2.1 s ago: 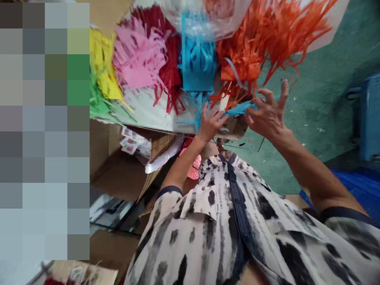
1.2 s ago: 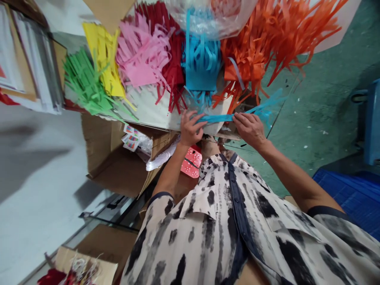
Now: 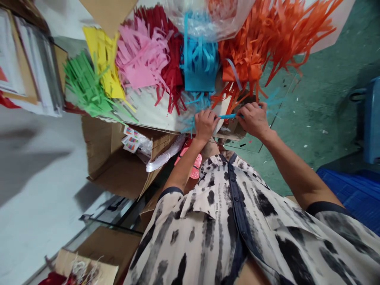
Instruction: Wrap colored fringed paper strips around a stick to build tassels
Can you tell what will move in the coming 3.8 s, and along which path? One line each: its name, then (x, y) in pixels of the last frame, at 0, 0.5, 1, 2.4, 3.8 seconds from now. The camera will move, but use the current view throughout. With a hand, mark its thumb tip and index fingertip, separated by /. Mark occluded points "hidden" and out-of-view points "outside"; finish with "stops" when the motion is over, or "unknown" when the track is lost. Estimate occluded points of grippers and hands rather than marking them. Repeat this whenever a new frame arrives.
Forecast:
left hand: (222, 117)/(217, 117) (225, 115)/(215, 117) (212, 113)/(206, 112) (225, 115)/(220, 115) (227, 119)/(227, 120)
right hand: (236, 116)/(236, 115) (239, 109)/(240, 108) (234, 120)/(228, 119) (235, 112)/(236, 113) (232, 116)/(228, 121)

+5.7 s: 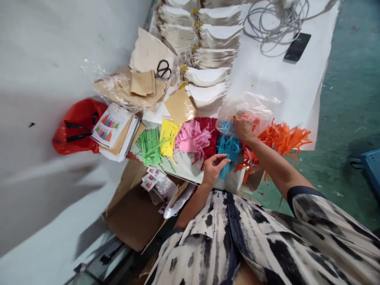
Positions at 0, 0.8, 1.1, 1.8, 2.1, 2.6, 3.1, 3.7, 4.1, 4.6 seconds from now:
blue fringed paper tassel: (224, 165) (227, 165) (226, 169) (228, 170) (227, 170) (229, 172) (232, 174) (244, 183) (262, 187) (287, 137)
left hand: (230, 158)/(227, 156) (232, 163)/(230, 162) (232, 168)/(231, 167) (236, 170)/(235, 170) (235, 172)/(235, 167) (236, 172)/(233, 173) (240, 177)/(236, 169) (255, 189)/(253, 185) (264, 189)/(258, 191) (223, 162)/(227, 160)
right hand: (237, 122)/(235, 120) (236, 160)/(233, 162) (236, 166)/(232, 165) (238, 168)/(235, 168) (241, 169)/(238, 170) (240, 172)/(236, 170) (242, 178)/(242, 174) (254, 187)/(253, 186) (289, 180)/(288, 182) (289, 160)/(285, 157)

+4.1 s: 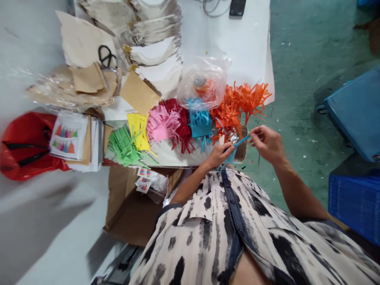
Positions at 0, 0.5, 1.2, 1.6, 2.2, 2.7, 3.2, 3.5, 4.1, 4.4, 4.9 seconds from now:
blue fringed paper tassel: (235, 148) (249, 96) (246, 97) stops
blue fringed paper sheet: (201, 124) (201, 124) (198, 125) (196, 126) (198, 125) (195, 124) (195, 126) (193, 130) (220, 168) (223, 173) (226, 151)
left hand: (235, 148)/(233, 153) (199, 139)/(203, 136) (197, 135)/(198, 133) (191, 130)/(193, 129) (194, 129)/(193, 126) (193, 131)/(195, 128) (190, 131)/(190, 126) (179, 125)/(178, 116) (221, 164)/(215, 161) (218, 170)/(217, 161) (210, 149)/(214, 143)
right hand: (251, 132)/(252, 134) (253, 117)/(250, 115) (201, 133)/(202, 135) (199, 133)/(203, 134) (200, 130)/(201, 132) (196, 132)/(202, 133) (195, 127)/(200, 127) (197, 124)/(200, 121) (223, 166)/(215, 149) (229, 170)/(231, 163) (237, 150)/(234, 151)

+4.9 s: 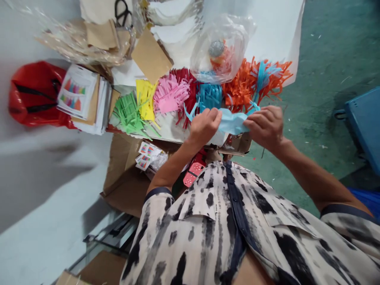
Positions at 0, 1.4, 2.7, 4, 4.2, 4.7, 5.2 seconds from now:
blue fringed paper sheet: (232, 123) (223, 136) (223, 136) (225, 134) (226, 134) (224, 133) (223, 133)
left hand: (216, 119)/(221, 116) (215, 140)/(213, 140) (213, 148)/(216, 141) (217, 135)/(215, 137) (217, 135)/(214, 136) (219, 135)/(221, 131) (214, 138)/(217, 137)
right hand: (245, 123)/(241, 126) (232, 132)/(235, 135) (235, 141)/(230, 140) (233, 130)/(236, 132) (232, 129)/(236, 130) (231, 134)/(227, 134) (234, 135)/(229, 135)

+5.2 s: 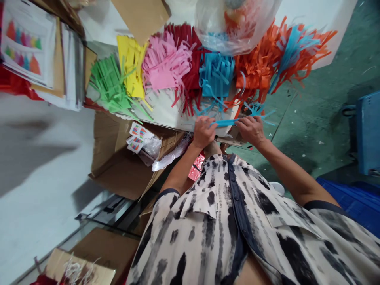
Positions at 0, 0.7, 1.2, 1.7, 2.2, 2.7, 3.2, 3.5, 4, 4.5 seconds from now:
left hand: (216, 128)/(218, 127) (227, 126)/(228, 124) (223, 123)/(221, 123) (222, 121)/(219, 123) (222, 121)/(219, 122) (222, 121)/(219, 122) (226, 122)/(225, 123) (229, 122)/(227, 122) (225, 120)/(222, 121) (218, 121)/(217, 121)
right hand: (238, 126)/(233, 125) (237, 124)/(233, 124) (240, 120)/(239, 120) (239, 120)/(238, 119) (239, 116)/(240, 117) (236, 125)/(230, 123) (235, 120)/(234, 120) (236, 118)/(236, 119) (237, 116)/(236, 117) (235, 120)/(231, 121)

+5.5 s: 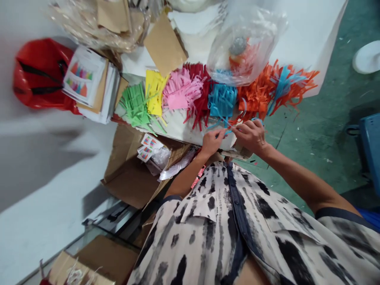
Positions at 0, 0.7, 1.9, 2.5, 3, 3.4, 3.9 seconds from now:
blue fringed paper sheet: (228, 131) (220, 114) (207, 109) (208, 99) (209, 101) (211, 100) (213, 102)
left hand: (227, 131)/(229, 135) (222, 113)/(220, 116) (211, 101)/(205, 102) (210, 94)/(207, 95) (210, 94)/(209, 100) (212, 93)/(211, 100) (213, 95)/(213, 99)
right hand: (235, 131)/(230, 132) (219, 107)/(218, 110) (237, 73)/(237, 75) (204, 84)/(207, 90) (206, 88)/(209, 95) (208, 87)/(211, 95) (209, 88)/(214, 96)

